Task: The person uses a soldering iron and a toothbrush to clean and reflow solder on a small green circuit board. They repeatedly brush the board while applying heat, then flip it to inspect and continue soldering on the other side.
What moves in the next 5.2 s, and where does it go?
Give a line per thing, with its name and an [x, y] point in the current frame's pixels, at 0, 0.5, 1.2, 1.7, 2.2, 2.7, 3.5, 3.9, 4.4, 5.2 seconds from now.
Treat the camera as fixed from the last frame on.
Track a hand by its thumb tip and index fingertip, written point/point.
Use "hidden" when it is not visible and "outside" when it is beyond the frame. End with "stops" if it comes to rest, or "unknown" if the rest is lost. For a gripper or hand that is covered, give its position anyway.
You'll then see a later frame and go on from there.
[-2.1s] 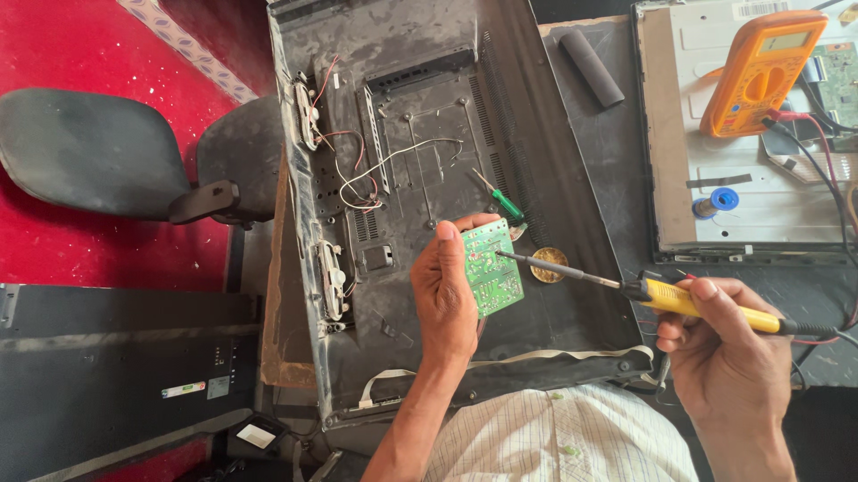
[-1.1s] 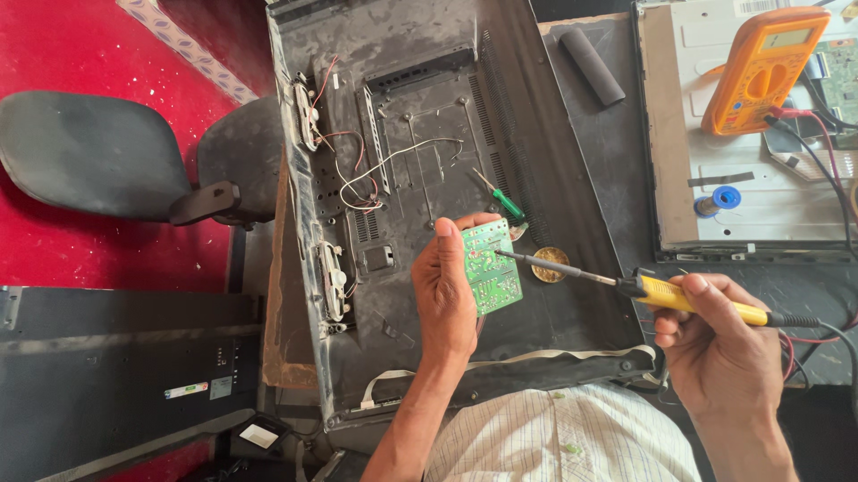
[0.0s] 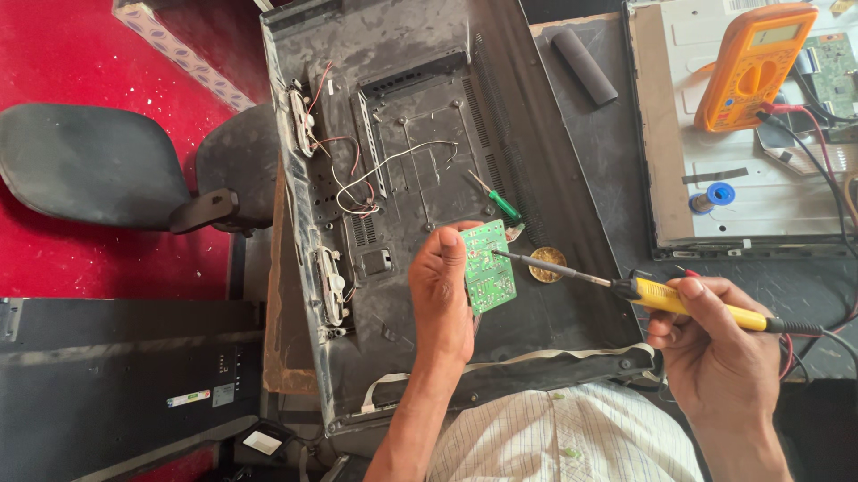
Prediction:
small green circuit board: [487, 266] [486, 263] [491, 258] [483, 252] [487, 252] [488, 253] [489, 254] [490, 254] [488, 256] [501, 252]
yellow-handled soldering iron: [646, 292] [648, 293] [681, 296] [691, 300] [685, 304] [677, 313] [664, 322] [665, 323] [674, 322] [723, 306]
left hand: [446, 236]/[477, 234] [441, 236]/[474, 256] [442, 232]/[484, 234] [420, 223]/[492, 220] [459, 247]/[489, 217] [461, 250]/[486, 220] [461, 251]/[487, 220] [462, 252]/[487, 221] [459, 256]/[486, 223] [507, 269]/[484, 221]
right hand: [698, 287]/[680, 296] [701, 287]/[684, 296] [739, 297]/[721, 304] [757, 302]/[736, 318] [750, 309]/[731, 322] [743, 320]/[730, 327] [723, 330]/[713, 337] [728, 330]/[713, 339] [735, 333]/[724, 336] [797, 335]/[786, 342]

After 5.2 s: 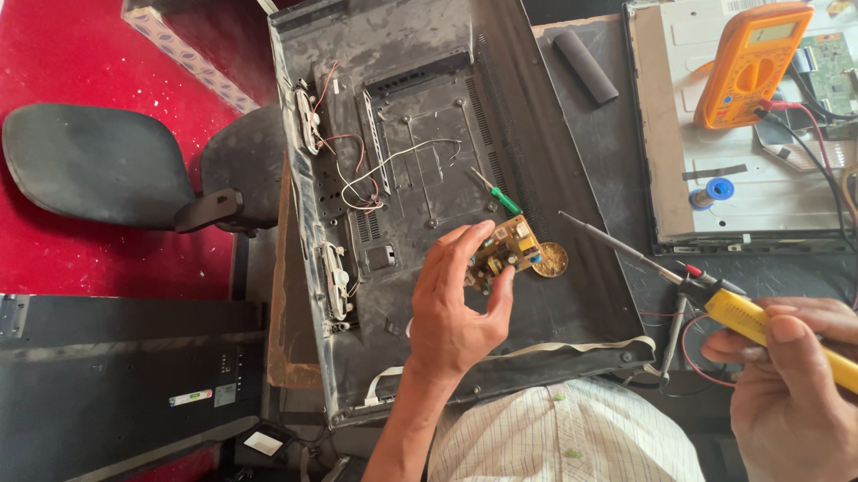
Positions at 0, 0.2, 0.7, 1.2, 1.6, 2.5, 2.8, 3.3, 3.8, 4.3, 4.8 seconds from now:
small green circuit board: [503, 252] [502, 255] [479, 257] [491, 264] [494, 269] [500, 275] [499, 274] [497, 277] [498, 279] stops
yellow-handled soldering iron: [720, 305] [719, 308] [693, 354] [657, 358] [663, 360] [671, 360] [674, 357] [671, 353] [678, 335] stops
left hand: [509, 269]/[487, 222] [509, 270]/[483, 223] [458, 259]/[478, 238] [466, 266]/[484, 240] [470, 270]/[492, 237] [473, 270]/[493, 256] [473, 269]/[490, 254] [473, 270]/[492, 255] [476, 271]/[493, 253] [477, 273]/[495, 253] [480, 276]/[496, 261]
right hand: [791, 333]/[780, 340] [785, 335]/[776, 342] [769, 375]/[758, 380] [708, 382]/[705, 382] [715, 388]/[714, 386] [713, 384]/[724, 378] [718, 381]/[732, 373] [715, 382]/[715, 368] [733, 358]/[728, 343] [730, 354]/[723, 337] [734, 355]/[731, 342]

